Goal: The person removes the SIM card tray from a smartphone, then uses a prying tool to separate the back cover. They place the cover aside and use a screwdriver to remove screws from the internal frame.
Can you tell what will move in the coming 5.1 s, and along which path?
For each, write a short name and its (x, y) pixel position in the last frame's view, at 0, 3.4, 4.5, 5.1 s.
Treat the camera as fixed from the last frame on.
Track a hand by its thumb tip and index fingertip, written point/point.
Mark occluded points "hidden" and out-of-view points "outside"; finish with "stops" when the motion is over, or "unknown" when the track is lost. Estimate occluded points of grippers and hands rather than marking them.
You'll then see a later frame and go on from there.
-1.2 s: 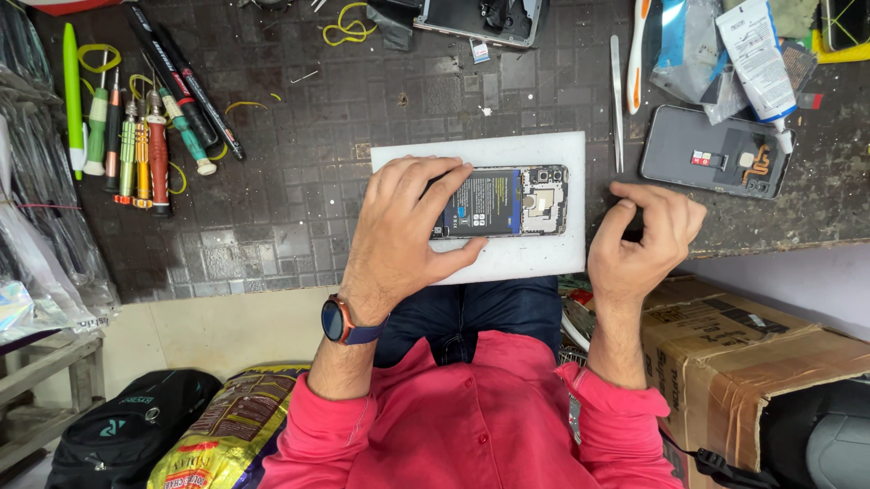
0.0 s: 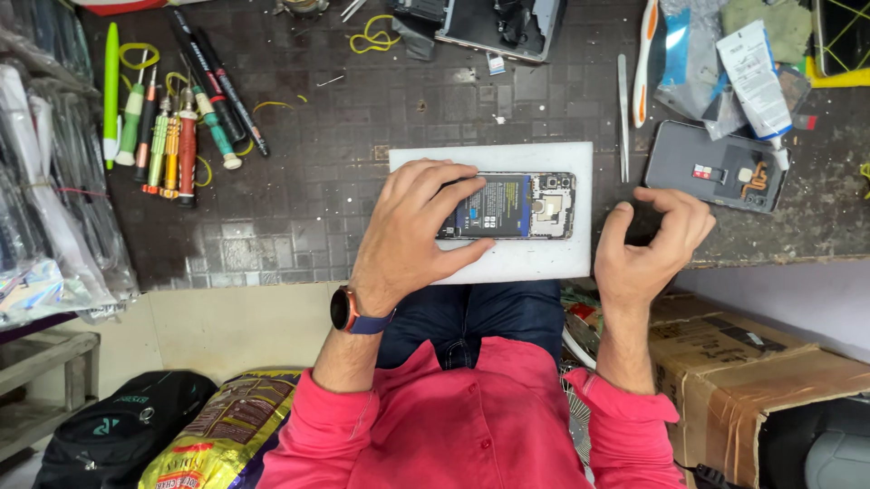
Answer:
right hand: (628, 206)/(640, 201) (800, 27)/outside (603, 242)/(698, 235) (592, 244)/(680, 235)

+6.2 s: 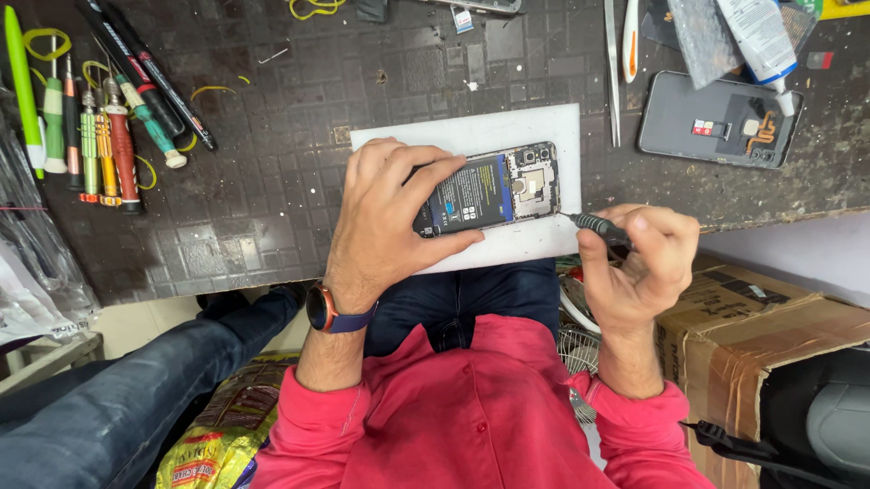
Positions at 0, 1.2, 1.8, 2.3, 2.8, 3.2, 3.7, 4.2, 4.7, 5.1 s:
dark grey metal precision screwdriver: (606, 231) (608, 223) (598, 222) (595, 222) (603, 228) (598, 227) (607, 226) (640, 204) (603, 202) (630, 193)
left hand: (473, 233)/(455, 161) (472, 235)/(456, 172) (471, 236)/(457, 179) (472, 236)/(456, 180) (474, 236)/(458, 180) (473, 236)/(459, 180) (472, 235)/(458, 181) (480, 234)/(471, 171) (512, 220)/(506, 211) (497, 208)/(496, 198)
right hand: (582, 226)/(636, 218) (612, 236)/(619, 218) (586, 224)/(603, 210) (600, 235)/(605, 216) (603, 241)/(606, 207) (598, 245)/(603, 219) (599, 238)/(619, 212) (614, 206)/(678, 178) (588, 205)/(650, 167) (603, 193)/(692, 182)

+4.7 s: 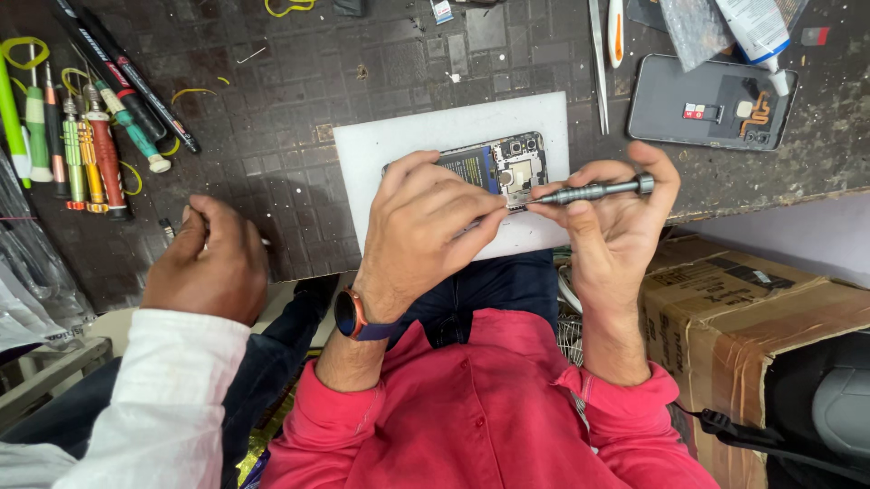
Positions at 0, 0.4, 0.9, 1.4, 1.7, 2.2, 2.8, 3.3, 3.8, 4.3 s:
dark grey metal precision screwdriver: (593, 192) (620, 182) (589, 189) (579, 203) (575, 199) (559, 184) (587, 187) (573, 178) (577, 181) (587, 182)
left hand: (499, 213)/(492, 204) (483, 202)/(481, 192) (501, 193)/(496, 183) (678, 74)/(679, 72) (687, 75)/(676, 68) (499, 148)/(490, 114) (469, 172)/(462, 152) stops
right hand: (577, 195)/(640, 154) (593, 182)/(682, 168) (566, 188)/(630, 179) (555, 194)/(603, 205) (558, 191)/(604, 202) (554, 182)/(581, 170) (570, 181)/(609, 170) (560, 181)/(582, 156) (560, 183)/(593, 158) (575, 180)/(603, 164)

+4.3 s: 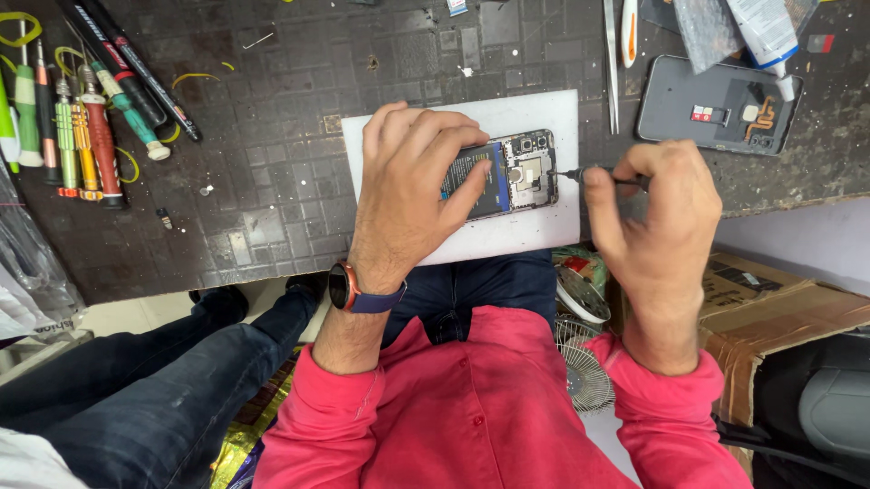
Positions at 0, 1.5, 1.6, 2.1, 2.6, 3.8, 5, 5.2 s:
dark grey metal precision screwdriver: (605, 177) (608, 161) (603, 163) (594, 163) (543, 177) (550, 167) (598, 149) (588, 143)
left hand: (485, 165)/(479, 140) (502, 185)/(486, 173) (504, 187)/(484, 174) (488, 186)/(499, 172) (493, 186)/(501, 168) (488, 186)/(496, 171) (486, 182)/(489, 173) (488, 181)/(493, 164)
right hand: (592, 175)/(623, 159) (586, 159)/(637, 137) (583, 161)/(635, 140) (578, 166)/(628, 143) (520, 175)/(556, 169) (552, 175)/(567, 152) (576, 155)/(632, 125) (567, 148)/(626, 113)

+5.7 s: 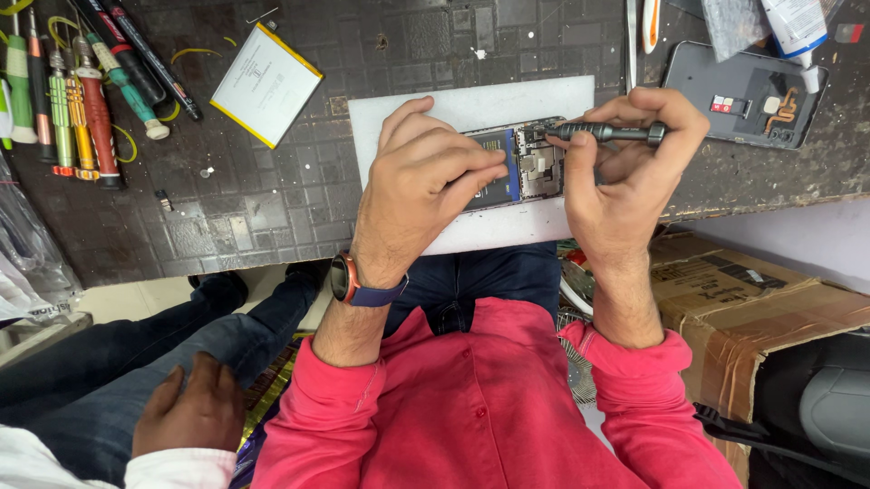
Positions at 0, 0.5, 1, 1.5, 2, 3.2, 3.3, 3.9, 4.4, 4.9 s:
dark grey metal precision screwdriver: (604, 133) (580, 134) (556, 124) (564, 122) (570, 120) (600, 132) (595, 135) (607, 137) (604, 193) (604, 191)
left hand: (500, 174)/(497, 156) (501, 175)/(495, 157) (501, 175)/(494, 160) (500, 172)/(497, 155) (500, 171)/(495, 156) (497, 165)/(491, 147) (496, 165)/(490, 147) (493, 160)/(489, 149) (489, 156)/(492, 142) (500, 166)/(487, 155)
right hand: (580, 135)/(635, 105) (553, 131)/(589, 120) (544, 130)/(557, 114) (553, 137)/(566, 97) (555, 137)/(577, 103) (571, 144)/(628, 115) (567, 146)/(621, 123) (583, 147)/(653, 110) (580, 198)/(644, 170) (579, 196)/(642, 172)

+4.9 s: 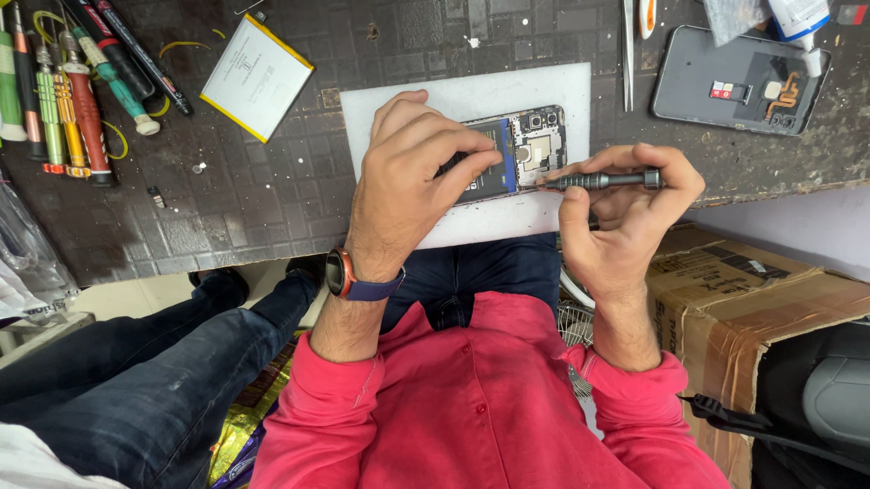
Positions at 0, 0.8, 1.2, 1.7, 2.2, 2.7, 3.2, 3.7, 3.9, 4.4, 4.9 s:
dark grey metal precision screwdriver: (600, 181) (558, 197) (566, 198) (563, 195) (567, 193) (578, 184) (594, 177) (595, 168) (593, 169) (548, 196) (554, 196)
right hand: (575, 187)/(637, 161) (547, 204)/(544, 178) (544, 191)/(571, 184) (552, 196)/(564, 180) (564, 211)/(575, 172) (559, 198)/(595, 162) (575, 183)/(622, 149) (573, 176)/(620, 144) (574, 176)/(619, 146) (532, 199)/(562, 190) (565, 214)/(569, 181)

